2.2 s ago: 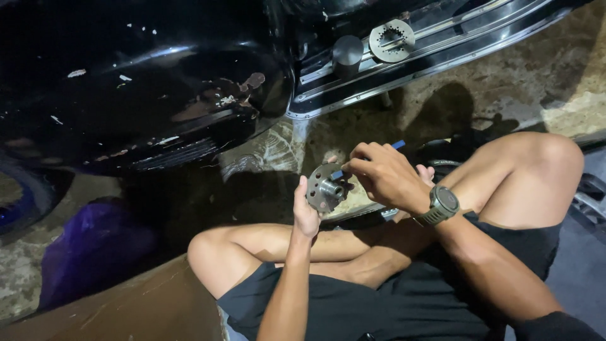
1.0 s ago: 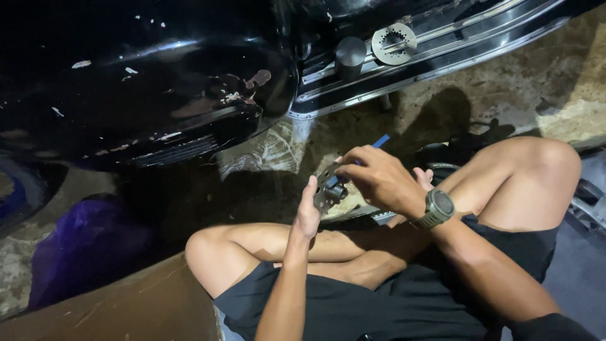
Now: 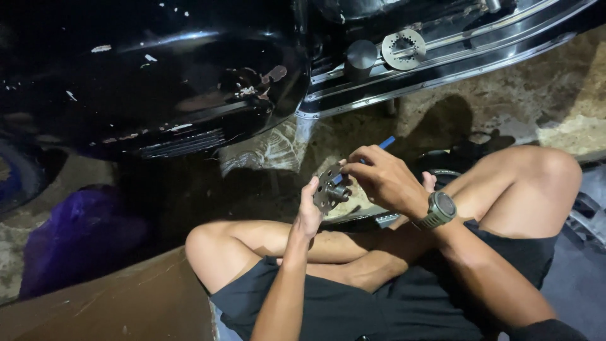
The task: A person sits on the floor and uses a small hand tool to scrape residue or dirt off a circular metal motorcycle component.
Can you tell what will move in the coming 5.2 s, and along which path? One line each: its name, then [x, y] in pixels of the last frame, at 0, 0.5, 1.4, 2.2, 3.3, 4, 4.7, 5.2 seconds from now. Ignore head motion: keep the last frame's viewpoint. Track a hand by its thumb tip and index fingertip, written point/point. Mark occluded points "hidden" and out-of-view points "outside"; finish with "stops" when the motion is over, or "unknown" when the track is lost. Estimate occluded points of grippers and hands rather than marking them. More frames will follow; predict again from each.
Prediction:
left hand: [320, 170]/[342, 163] [317, 176]/[337, 170] [326, 176]/[345, 177] [328, 175]/[345, 174] [322, 174]/[340, 170] [316, 172]/[339, 168] [307, 172]/[332, 167] [301, 172]/[330, 168]
right hand: [355, 174]/[348, 174] [348, 180]/[341, 181] [353, 179]/[354, 185] [358, 176]/[357, 183] [360, 175]/[360, 181] [361, 181]/[358, 179] [361, 183]/[357, 174] [357, 188]/[361, 185]

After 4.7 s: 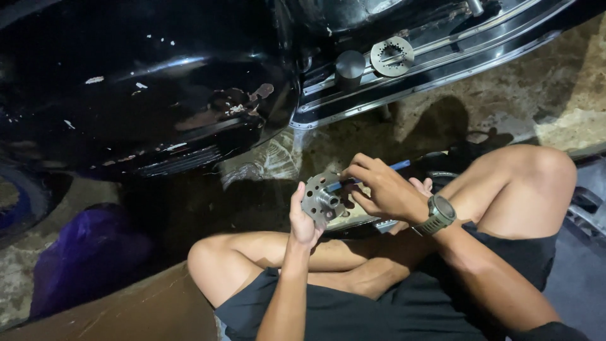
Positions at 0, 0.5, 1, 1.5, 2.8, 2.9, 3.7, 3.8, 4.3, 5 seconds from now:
blue toothbrush: [335, 186] [331, 188] [327, 189] [333, 183] [323, 191] [322, 193] [323, 194] [330, 186] [328, 188] [333, 180]
right hand: [352, 192]/[348, 184] [349, 197]/[352, 194] [349, 189]/[345, 193] [350, 180]/[344, 180] [343, 190]/[336, 189] [340, 193]/[333, 192] [341, 193]/[332, 190] [347, 190]/[339, 181] [346, 185]/[338, 185] [352, 178]/[344, 179]

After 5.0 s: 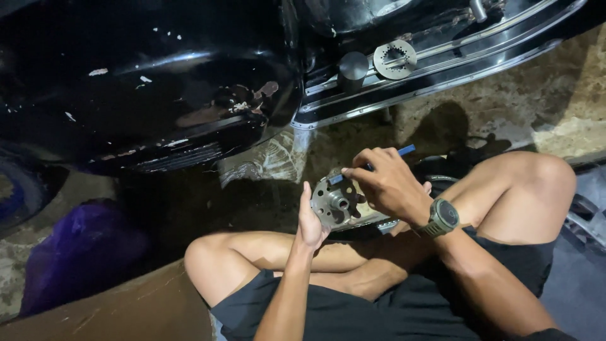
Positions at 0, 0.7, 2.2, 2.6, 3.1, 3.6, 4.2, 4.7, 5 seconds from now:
blue toothbrush: [338, 178] [336, 183] [330, 189] [330, 187] [339, 181] [336, 186] [340, 181] stops
right hand: [357, 177]/[350, 177] [364, 196]/[355, 184] [352, 191]/[350, 190] [352, 195]/[355, 194] [362, 187]/[365, 188] [356, 192]/[360, 192] [363, 188]/[365, 188] stops

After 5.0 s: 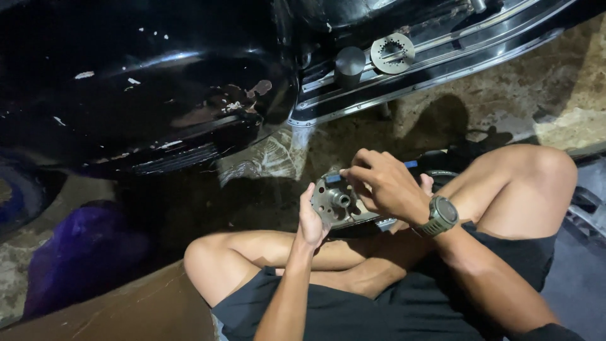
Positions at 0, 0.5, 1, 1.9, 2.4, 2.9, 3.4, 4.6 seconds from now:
blue toothbrush: [334, 178] [328, 185] [332, 179] [333, 182] [327, 188] [335, 177] [332, 181] [344, 182]
left hand: [310, 181]/[334, 180] [310, 179]/[336, 176] [309, 182]/[335, 179] [311, 184]/[336, 181] [307, 188]/[333, 184] [308, 186]/[336, 179] [306, 182]/[336, 181] [295, 179]/[334, 179]
right hand: [356, 185]/[359, 188] [350, 194]/[352, 193] [352, 191]/[353, 187] [353, 190]/[356, 191] [351, 194]/[352, 194] [355, 184]/[349, 181] [352, 188]/[345, 182] [357, 188]/[350, 185]

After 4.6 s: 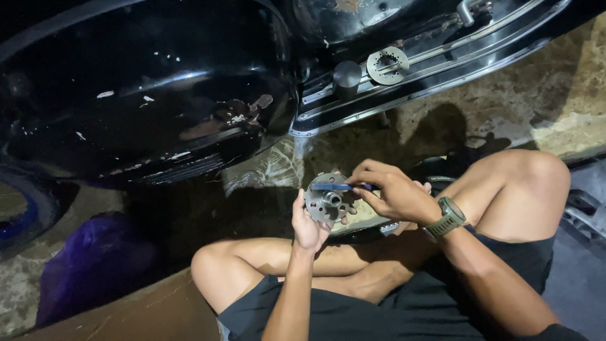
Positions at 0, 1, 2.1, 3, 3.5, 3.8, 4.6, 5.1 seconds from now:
blue toothbrush: [345, 188] [339, 193] [336, 198] [338, 200] [341, 189] stops
left hand: [297, 185]/[334, 184] [301, 183]/[331, 179] [309, 187]/[341, 188] [311, 187]/[342, 192] [307, 185]/[343, 189] stops
right hand: [357, 192]/[350, 190] [356, 196]/[356, 195] [358, 202]/[360, 196] [359, 203]/[362, 197] [362, 192]/[365, 186] stops

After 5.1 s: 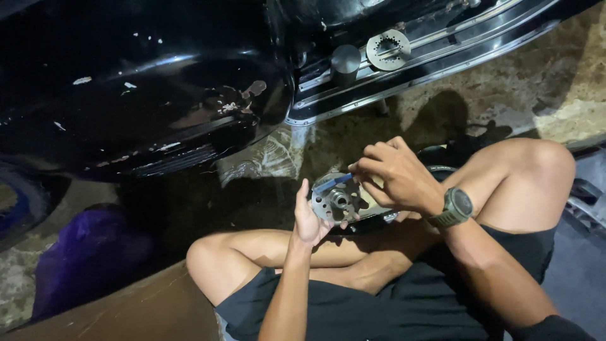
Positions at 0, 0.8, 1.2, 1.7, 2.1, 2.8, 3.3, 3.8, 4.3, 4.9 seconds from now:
blue toothbrush: [342, 179] [342, 178] [341, 178] [333, 189] [338, 183] [340, 175] [341, 173] [342, 172] [337, 179] [336, 176]
left hand: [303, 176]/[345, 182] [296, 174]/[341, 178] [292, 173]/[340, 178] [295, 173]/[338, 177] [297, 173]/[340, 176] [296, 175]/[334, 170] [295, 178]/[333, 168] [301, 177]/[332, 175] [301, 178]/[335, 172] [296, 182]/[324, 162]

